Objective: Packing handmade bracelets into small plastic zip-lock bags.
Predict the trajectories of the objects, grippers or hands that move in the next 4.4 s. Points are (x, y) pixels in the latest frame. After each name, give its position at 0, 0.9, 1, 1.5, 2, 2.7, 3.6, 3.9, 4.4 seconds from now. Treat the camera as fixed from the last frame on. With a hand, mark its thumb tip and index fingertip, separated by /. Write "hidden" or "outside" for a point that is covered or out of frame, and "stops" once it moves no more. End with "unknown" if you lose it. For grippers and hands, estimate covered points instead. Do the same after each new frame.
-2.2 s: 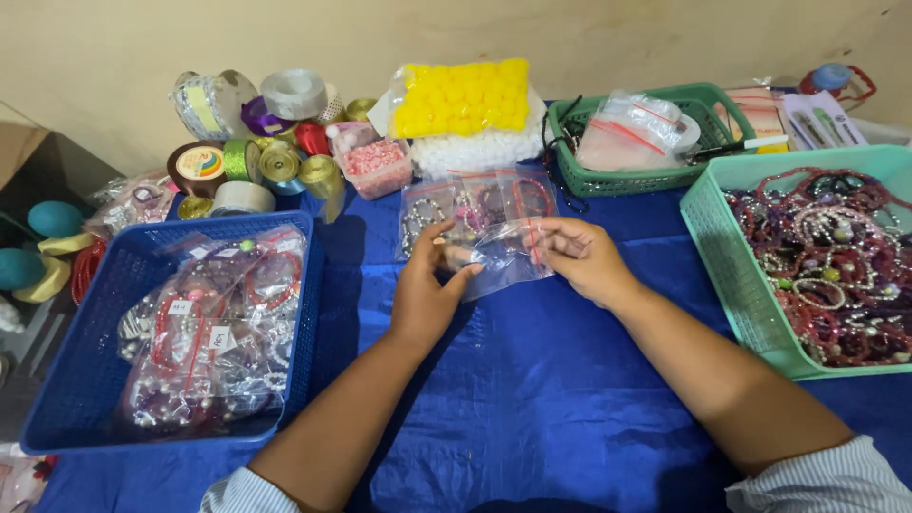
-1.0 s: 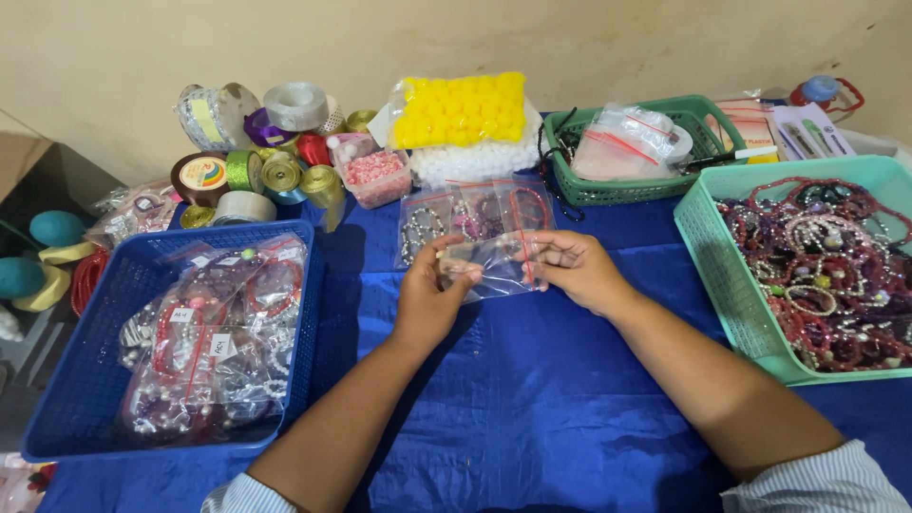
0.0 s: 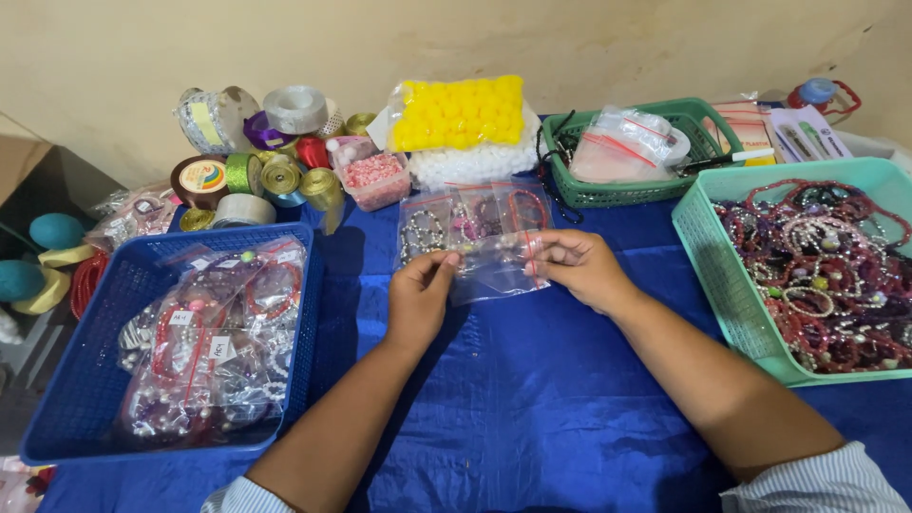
small clear zip-lock bag: (497, 266) (497, 254) (497, 254) (497, 255) (503, 252) (489, 257) (495, 279) (507, 287) (504, 275)
left hand: (455, 260)/(461, 259) (471, 274)/(465, 252) (471, 272)/(466, 253) (466, 266)/(467, 273) (474, 273)/(473, 272) (452, 260)/(450, 244) (469, 271)/(455, 264) (511, 294)/(501, 287) (656, 245)/(641, 239)
right hand: (536, 266)/(526, 241) (541, 258)/(533, 225) (542, 260)/(534, 225) (536, 264)/(528, 228) (540, 259)/(530, 222) (531, 276)/(522, 234) (543, 275)/(541, 270) (560, 275)/(559, 269) (703, 230)/(710, 217)

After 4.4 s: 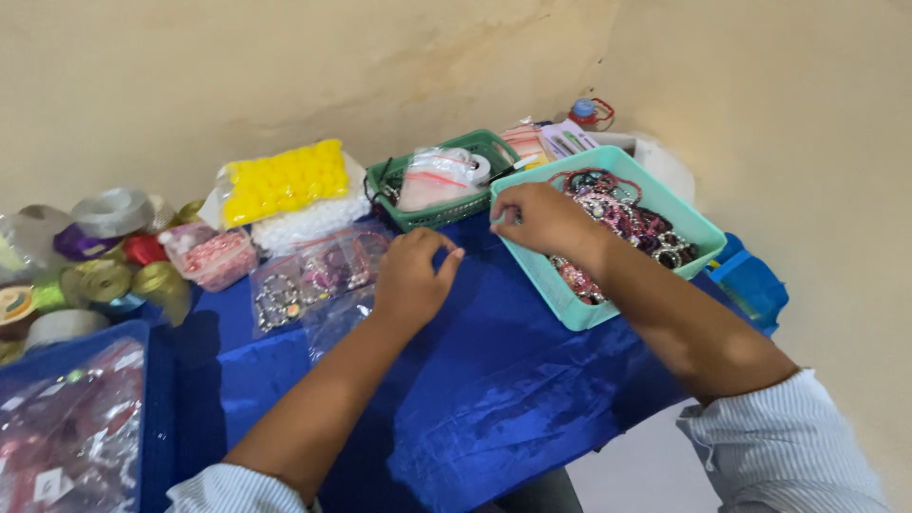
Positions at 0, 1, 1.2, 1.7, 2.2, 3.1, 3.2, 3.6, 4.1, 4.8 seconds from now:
pink bead bracelet: hidden hidden hidden hidden (593, 195) (548, 193) (532, 189) (441, 236) (348, 321) (340, 350)
left hand: (459, 253)/(448, 251) (566, 197)/(567, 193) (566, 200)/(566, 197) (571, 201)/(572, 185) (568, 189)/(570, 188) (530, 184)/(527, 177) (514, 186)/(512, 176) (424, 224)/(420, 219) (327, 308)/(325, 302) (320, 342)/(319, 335)
right hand: (496, 232)/(500, 221) (607, 201)/(606, 191) (605, 201)/(607, 189) (602, 195)/(599, 190) (596, 203)/(592, 190) (566, 185)/(564, 178) (549, 185)/(548, 178) (464, 222)/(459, 213) (375, 302)/(367, 292) (361, 332)/(356, 321)

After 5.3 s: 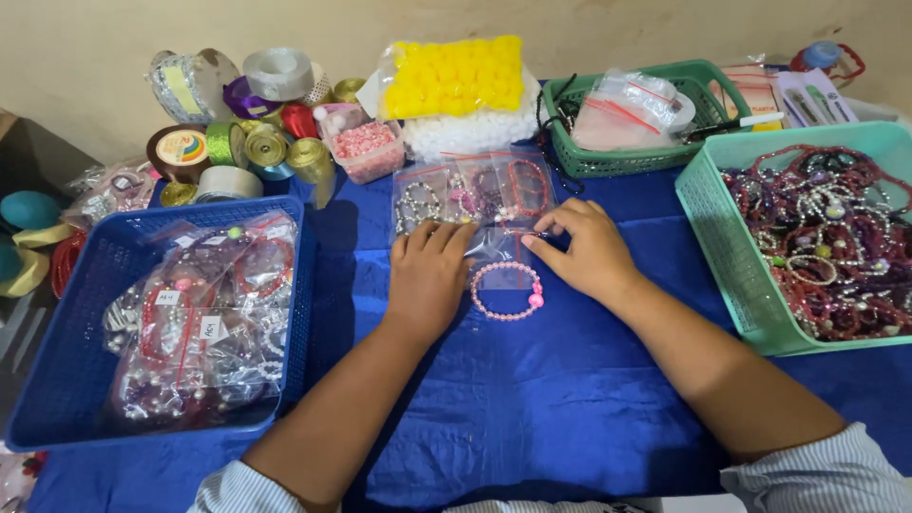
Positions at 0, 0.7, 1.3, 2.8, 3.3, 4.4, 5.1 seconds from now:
small clear zip-lock bag: (499, 254) (481, 244) (491, 253) (482, 245) (480, 248) (477, 255) (491, 289)
pink bead bracelet: (506, 291) (506, 291) (506, 291) (505, 291) (504, 291) (522, 243) (519, 250)
left hand: (470, 263)/(473, 224) (452, 236)/(460, 225) (506, 289)/(488, 218) (481, 270)/(476, 214) (480, 271)/(470, 213) (494, 283)/(475, 221) (507, 265)/(497, 242)
right hand: (528, 243)/(542, 234) (519, 245)/(516, 239) (511, 261)/(515, 262) (542, 299)/(526, 265) (537, 316)/(525, 288) (551, 254)/(536, 226) (541, 240)/(533, 203)

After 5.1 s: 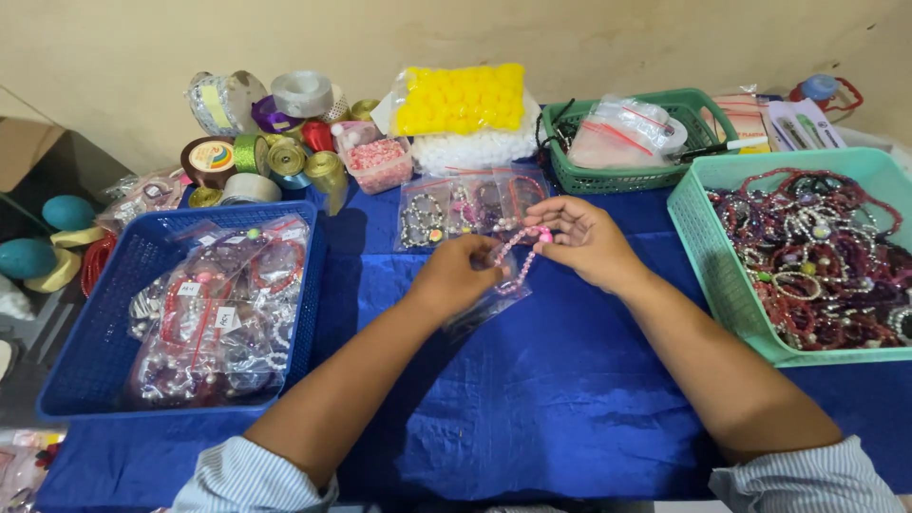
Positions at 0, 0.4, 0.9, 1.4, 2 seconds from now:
small clear zip-lock bag: (492, 296) (510, 303) (503, 298) (506, 301) (512, 302)
left hand: (507, 272)/(498, 250) (510, 267)/(512, 258) (502, 261)/(505, 237) (509, 263)/(503, 216) (509, 265)/(515, 230)

